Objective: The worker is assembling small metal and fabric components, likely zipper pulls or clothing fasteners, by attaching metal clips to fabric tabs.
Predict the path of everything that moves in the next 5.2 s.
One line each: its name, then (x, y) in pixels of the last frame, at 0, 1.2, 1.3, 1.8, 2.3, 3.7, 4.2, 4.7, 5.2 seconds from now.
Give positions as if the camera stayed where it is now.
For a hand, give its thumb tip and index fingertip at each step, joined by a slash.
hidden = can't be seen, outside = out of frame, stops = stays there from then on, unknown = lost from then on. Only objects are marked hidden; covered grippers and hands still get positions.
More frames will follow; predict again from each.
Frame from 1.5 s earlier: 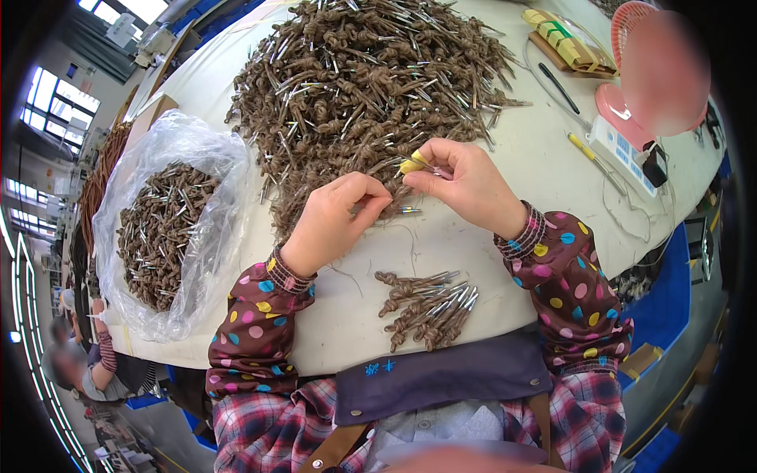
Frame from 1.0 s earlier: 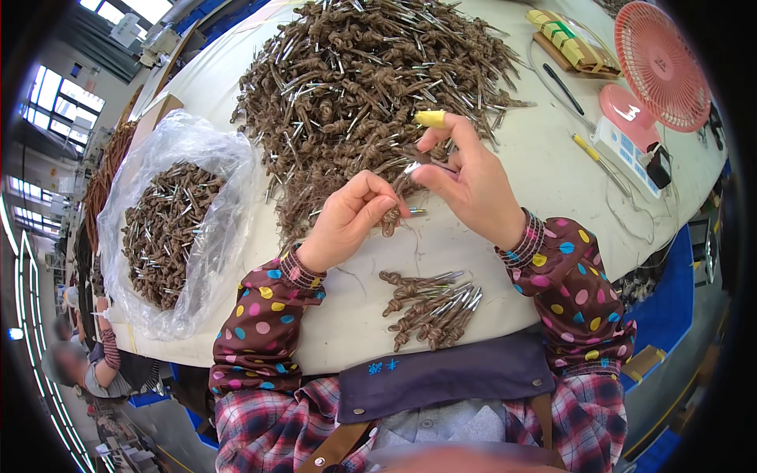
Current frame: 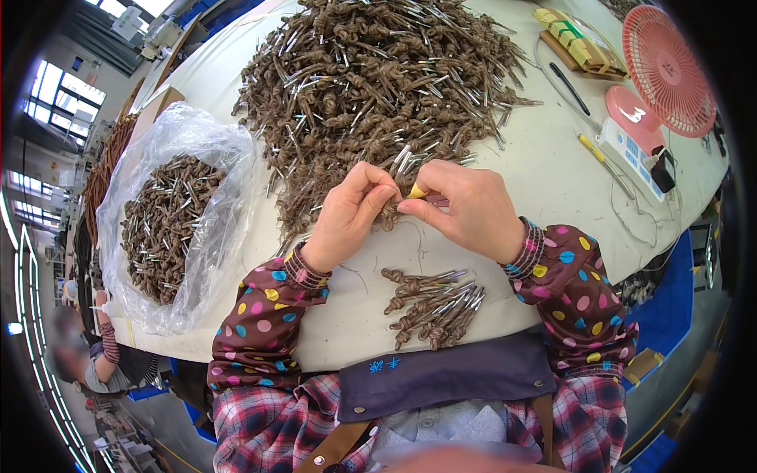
small metal thread snips: (428, 200) (458, 168) (455, 172) (453, 169) (457, 167) (442, 222) (445, 195) (455, 175) (445, 171)
knotted brown cord with metal tips: (393, 189) (417, 191) (418, 191) (421, 205) (397, 190) (395, 247) (418, 276) stops
knotted brown cord with metal tips: hidden hidden hidden hidden hidden hidden (393, 196) (394, 181) (395, 182)
left hand: (388, 186)/(389, 187) (405, 218)/(409, 187) (405, 216)/(409, 186) (400, 206)/(403, 202) (386, 189)/(391, 191) (350, 187)/(348, 175) (380, 212)/(374, 193) (372, 191)/(366, 154) (368, 179)/(376, 171)
right hand: (405, 209)/(426, 196) (429, 178)/(427, 172) (428, 181)/(428, 174) (432, 182)/(428, 178) (426, 169)/(435, 119) (422, 225)/(419, 214) (421, 214)/(425, 193) (431, 185)/(430, 174) (422, 184)/(419, 179)

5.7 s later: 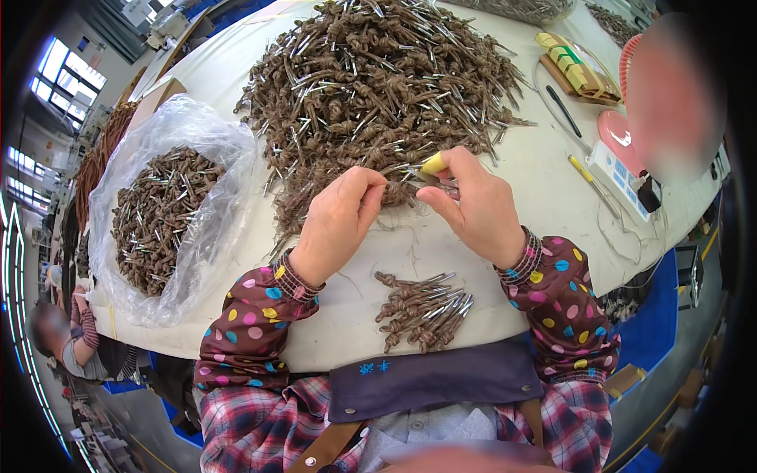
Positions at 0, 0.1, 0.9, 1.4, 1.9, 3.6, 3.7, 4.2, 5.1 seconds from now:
small metal thread snips: (440, 186) (429, 193) (408, 196) (439, 186) (437, 181) hidden hidden (446, 179) (445, 181)
knotted brown cord with metal tips: (397, 184) (397, 188) (394, 197) (395, 179) (397, 182) (400, 212) (399, 214) (402, 176) (395, 184)
left hand: (378, 190)/(374, 184) (379, 193)/(378, 185) (387, 199)/(384, 189) (364, 166)/(364, 158) (378, 183)/(382, 162) (382, 202)/(384, 193) (380, 199)/(381, 190) (329, 156)/(330, 142) (377, 194)/(381, 168)
right hand: (417, 192)/(435, 174) (413, 199)/(436, 183) (416, 204)/(437, 199) (415, 193)/(422, 175) (413, 194)/(420, 189) (410, 206)/(425, 195) (411, 204)/(427, 192) (421, 185)/(427, 183) (421, 192)/(425, 190)

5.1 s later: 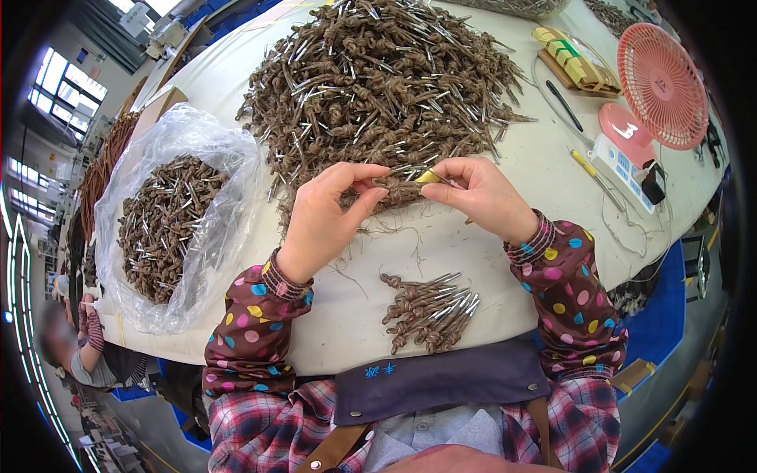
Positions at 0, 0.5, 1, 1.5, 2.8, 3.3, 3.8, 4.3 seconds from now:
left hand: (379, 196)/(383, 170) (384, 198)/(380, 177) (390, 203)/(396, 179) (388, 203)/(380, 182) (388, 201)/(390, 185) (374, 190)/(374, 186) (386, 205)/(385, 182) (381, 200)/(385, 194)
right hand: (424, 193)/(427, 191) (421, 187)/(424, 183) (423, 194)/(432, 180) (430, 182)/(431, 151) (414, 189)/(420, 180) (415, 180)/(424, 173) (420, 184)/(429, 174) (412, 194)/(422, 184)

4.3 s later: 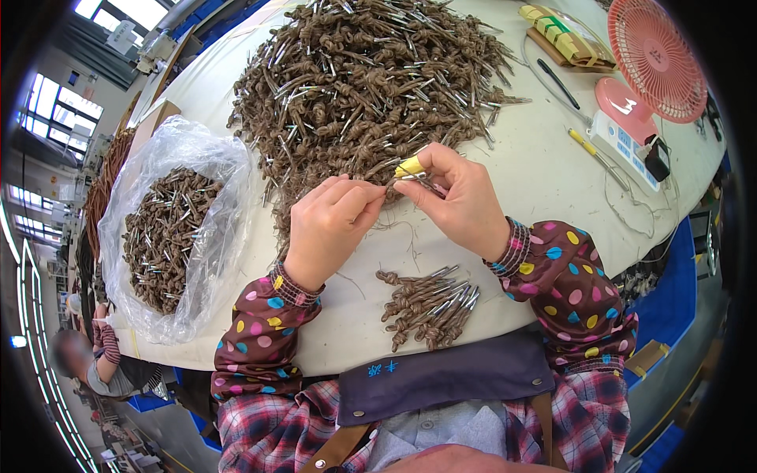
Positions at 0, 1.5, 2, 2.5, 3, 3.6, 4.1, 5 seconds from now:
small metal thread snips: (432, 186) (420, 199) (421, 202) (424, 204) (424, 166) (446, 163) (440, 169) (417, 199)
knotted brown cord with metal tips: (395, 189) (386, 189) (391, 193) (393, 195) (409, 212) (417, 200) (409, 213) (384, 189)
left hand: (372, 197)/(374, 190) (377, 201)/(377, 193) (382, 207)/(382, 200) (384, 209)/(385, 201) (389, 211)/(389, 207) (354, 179)/(352, 157) (393, 222)/(396, 207) (376, 195)/(373, 191)
right hand: (401, 189)/(411, 177) (408, 204)/(432, 194) (410, 206)/(433, 196) (411, 208)/(433, 196) (402, 187)/(408, 182) (420, 181)/(422, 182) (418, 192)/(416, 189) (401, 207)/(424, 196)

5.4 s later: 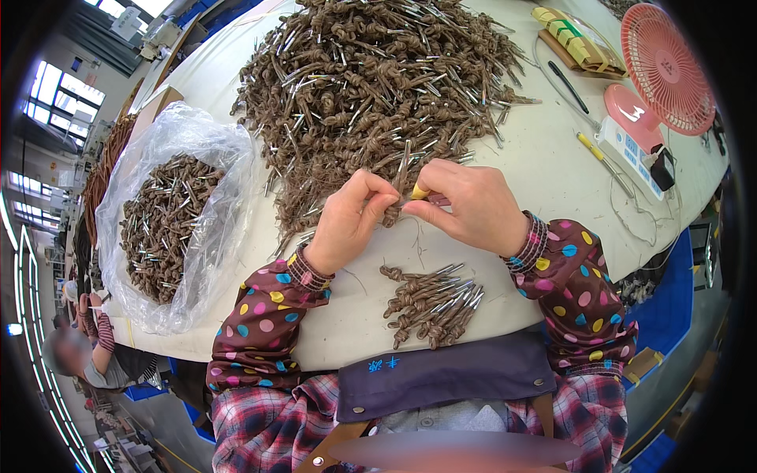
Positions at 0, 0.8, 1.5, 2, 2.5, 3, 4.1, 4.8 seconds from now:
small metal thread snips: (431, 200) (446, 175) (447, 159) (451, 164) (476, 146) (431, 250) (414, 213) (410, 160)
knotted brown cord with metal tips: (397, 189) (433, 237) (421, 189) (420, 183) (436, 175) (408, 270) (410, 277) (410, 277)
clump of loose brown fibres: hidden (300, 208) (300, 208) (300, 208) (300, 208) (300, 208) (287, 193) (341, 166)
left hand: (388, 195)/(385, 190) (358, 168)/(356, 163) (416, 211)/(426, 192) (404, 208)/(403, 183) (400, 247)/(422, 223) (313, 258)/(315, 231) (283, 174)/(291, 166) (298, 157)/(313, 154)
right hand: (411, 209)/(429, 196) (418, 188)/(421, 171) (421, 168)/(426, 142) (426, 167)/(431, 145) (442, 156)/(449, 138) (419, 265)/(426, 248) (401, 223)/(399, 203) (391, 178)/(387, 172)

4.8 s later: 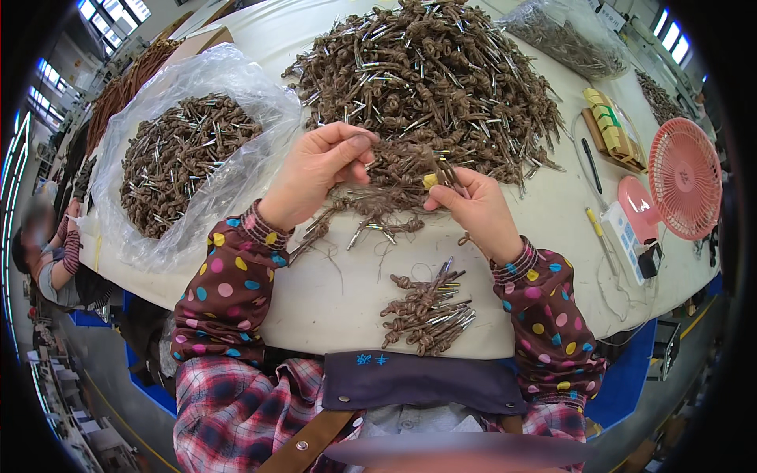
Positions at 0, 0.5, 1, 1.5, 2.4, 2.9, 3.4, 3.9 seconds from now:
small metal thread snips: (452, 181) (477, 183) (398, 226) (426, 180) (393, 228) (499, 151) (498, 152) (502, 160)
small bunch of knotted brown cords: hidden hidden hidden hidden (326, 183) (402, 112) (425, 160) hidden
left hand: (359, 140)/(371, 142) (319, 234)/(316, 209) (344, 188)/(342, 167) (375, 213)/(385, 187) (325, 193)/(326, 172) (392, 126)/(387, 107) (426, 160)/(424, 148) (289, 192)/(287, 172)
right hand: (431, 190)/(426, 184) (462, 179)/(471, 154) (407, 226)/(398, 199) (429, 189)/(434, 153) (409, 233)/(399, 208) (482, 151)/(492, 130) (485, 150)/(498, 130) (490, 153)/(504, 127)

